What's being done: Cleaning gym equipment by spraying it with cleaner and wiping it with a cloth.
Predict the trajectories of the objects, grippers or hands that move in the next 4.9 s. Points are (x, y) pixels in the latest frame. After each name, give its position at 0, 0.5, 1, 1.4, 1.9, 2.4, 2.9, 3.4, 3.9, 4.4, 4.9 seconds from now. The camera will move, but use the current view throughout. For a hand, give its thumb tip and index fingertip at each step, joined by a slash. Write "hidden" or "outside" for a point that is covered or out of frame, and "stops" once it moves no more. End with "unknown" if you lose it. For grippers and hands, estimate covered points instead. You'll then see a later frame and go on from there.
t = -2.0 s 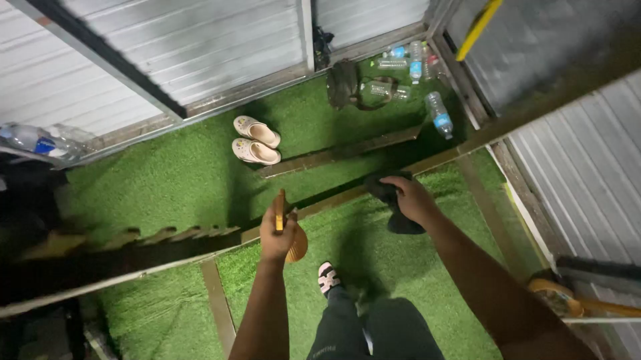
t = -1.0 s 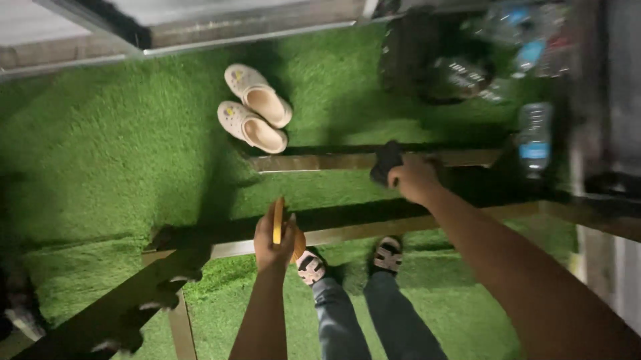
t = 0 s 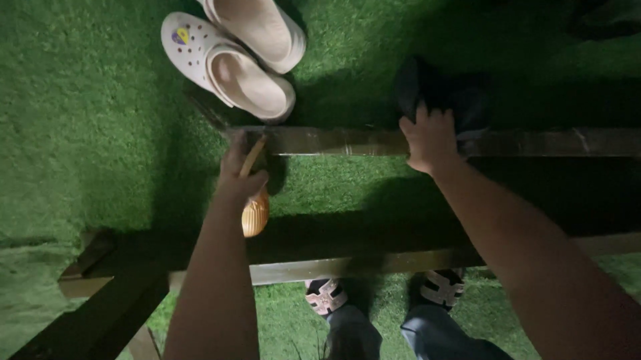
gold spray bottle: (254, 205) (270, 198) (249, 212) outside hidden hidden outside outside outside outside hidden
dark grey cloth: (439, 98) (428, 107) (434, 126) (470, 146) (489, 193) hidden hidden hidden hidden hidden hidden
olive metal safety bar: (431, 142) (422, 148) (391, 163) (452, 202) (581, 271) hidden hidden hidden hidden hidden hidden
left hand: (264, 175)/(241, 132) (247, 178)/(212, 168) (225, 173)/(173, 103) (325, 296)/(237, 85) unknown
right hand: (412, 158)/(403, 121) (414, 171)/(404, 133) (409, 190)/(414, 145) (422, 190)/(446, 168) (481, 189)/(494, 158) unknown

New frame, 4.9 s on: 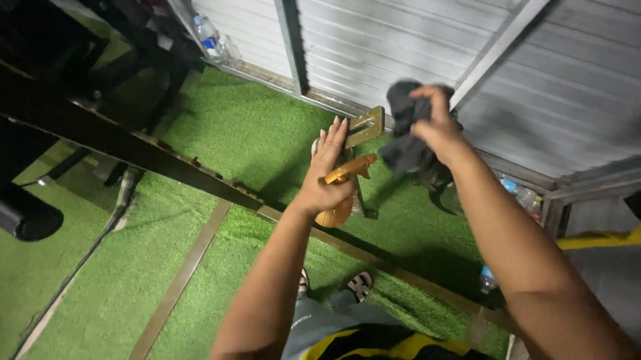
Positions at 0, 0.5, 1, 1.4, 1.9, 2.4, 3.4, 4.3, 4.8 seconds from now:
gold spray bottle: (337, 203) (336, 153) (351, 113) (346, 115) (355, 115) (340, 131) (399, 166) (342, 130) (393, 36)
dark grey cloth: (411, 130) (371, 143) (386, 142) (388, 146) (374, 166) (382, 165) hidden (479, 128) (473, 131)
olive metal safety bar: (355, 180) (353, 133) (360, 121) (356, 119) (351, 123) (362, 121) (422, 141) (417, 136) (415, 127)
left hand: (351, 176)/(346, 121) (347, 136)/(344, 81) (369, 106)/(354, 64) (358, 107)/(346, 53) (360, 107)/(342, 56) (346, 129)/(315, 64) (427, 151)/(420, 93) (382, 119)/(400, 78) (445, 17)/(438, 0)
right hand: (415, 119)/(416, 87) (345, 178)/(355, 133) (348, 156)/(350, 131) (344, 152)/(342, 128) (347, 156)/(349, 135) (362, 156)/(367, 137) (410, 174)/(414, 135) (509, 71)/(514, 75) (534, 82)/(542, 83)

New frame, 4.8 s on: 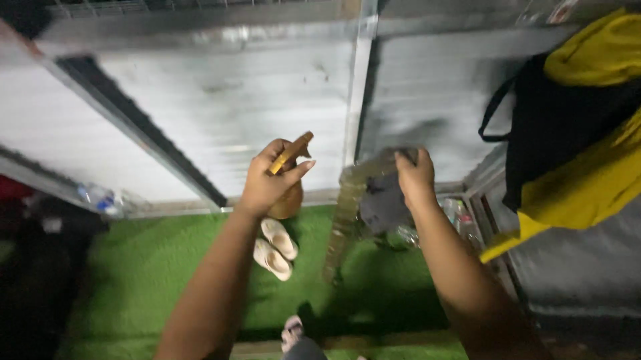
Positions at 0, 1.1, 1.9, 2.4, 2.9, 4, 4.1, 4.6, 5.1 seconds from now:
gold spray bottle: (286, 190) outside outside hidden hidden hidden hidden hidden hidden
dark grey cloth: (386, 200) (349, 188) (376, 176) (415, 183) (410, 208) (393, 260) (394, 257) (389, 238) (317, 251)
olive metal safety bar: (346, 220) (322, 196) (344, 186) (376, 188) (377, 211) (379, 234) (381, 226) (343, 195) (288, 194)
left hand: (311, 165)/(301, 156) outside (323, 106)/(291, 58) (393, 188)/(364, 154) (392, 197)/(369, 181) (403, 231)/(371, 215) (408, 226)/(376, 206) (359, 143)/(315, 137) (286, 173)/(234, 143)
right hand: (397, 152)/(403, 148) (371, 160)/(379, 162) (388, 142)/(395, 140) (415, 147)/(419, 147) (403, 217)/(399, 184) (373, 246)/(365, 235) (377, 242)/(368, 233) (391, 203)/(384, 216) (360, 228)/(333, 225)

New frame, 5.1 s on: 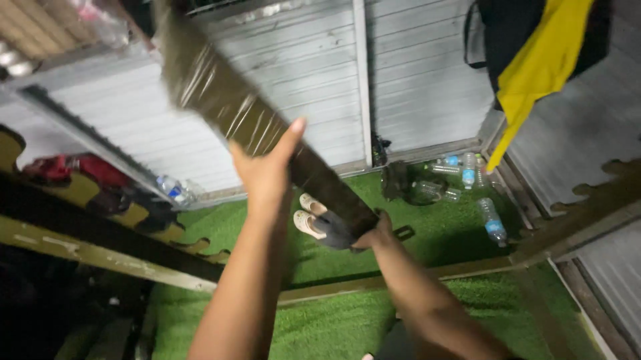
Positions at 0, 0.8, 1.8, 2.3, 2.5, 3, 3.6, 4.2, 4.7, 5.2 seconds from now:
dark grey cloth: (338, 232) (386, 210) (410, 227) (400, 198) (399, 193) (391, 198) (390, 191) (409, 173) (421, 182) (421, 182)
olive metal safety bar: (306, 170) (280, 219) (343, 214) (320, 181) (316, 169) (321, 164) (328, 156) (339, 143) (338, 146) (343, 147)
left hand: (300, 124)/(257, 111) (202, 209)/(214, 195) (227, 234)/(234, 218) (215, 222)/(225, 208) (212, 211)/(219, 199) (212, 214)/(219, 202) (202, 216)/(211, 209) (219, 188)/(228, 171) (247, 177)/(260, 163) (259, 176)/(274, 165)
right hand: (375, 206)/(350, 206) (412, 164)/(405, 167) (428, 182)/(419, 184) (416, 153)/(411, 158) (417, 149)/(410, 152) (413, 158)/(406, 160) (411, 151)/(401, 153) (435, 128)/(425, 129) (450, 142)/(442, 139) (449, 141)/(442, 138)

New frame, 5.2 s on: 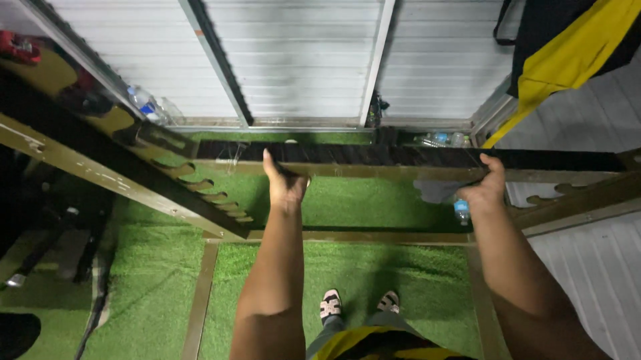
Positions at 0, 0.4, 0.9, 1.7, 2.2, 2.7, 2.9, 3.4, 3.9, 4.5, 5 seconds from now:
dark grey cloth: (438, 191) (441, 193) (443, 197) (465, 193) (459, 164) (376, 130) (349, 120) (286, 64) (254, 35) (248, 19) (241, 22)
olive metal safety bar: (396, 162) (401, 163) (401, 170) (418, 148) stops
left hand: (264, 151)/(282, 141) (269, 153)/(283, 143) (270, 162)/(284, 152) (256, 151)/(288, 153) (308, 136)/(316, 138) (316, 136)/(319, 104) (312, 141)/(309, 87) (293, 58)/(264, 20) (265, 38)/outside (261, 18)/outside (252, 1)/outside
right hand: (482, 156)/(472, 149) (487, 153)/(473, 147) (486, 158)/(472, 152) (479, 154)/(479, 151) (466, 154)/(478, 130) (375, 101)/(392, 65) (340, 93)/(368, 49) (316, 24)/(317, 3) outside outside outside

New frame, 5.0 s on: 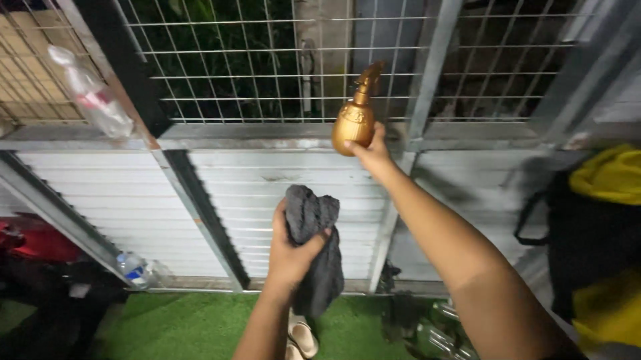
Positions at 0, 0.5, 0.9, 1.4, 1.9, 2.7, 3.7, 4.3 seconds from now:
gold spray bottle: (355, 122) (392, 290) outside outside outside outside outside outside
dark grey cloth: (314, 245) (316, 358) outside outside outside outside outside outside
left hand: (327, 232)/(295, 198) (312, 290)/(321, 284) outside outside outside outside outside outside
right hand: (346, 142)/(368, 121) (388, 301)/(405, 245) outside outside outside outside outside outside

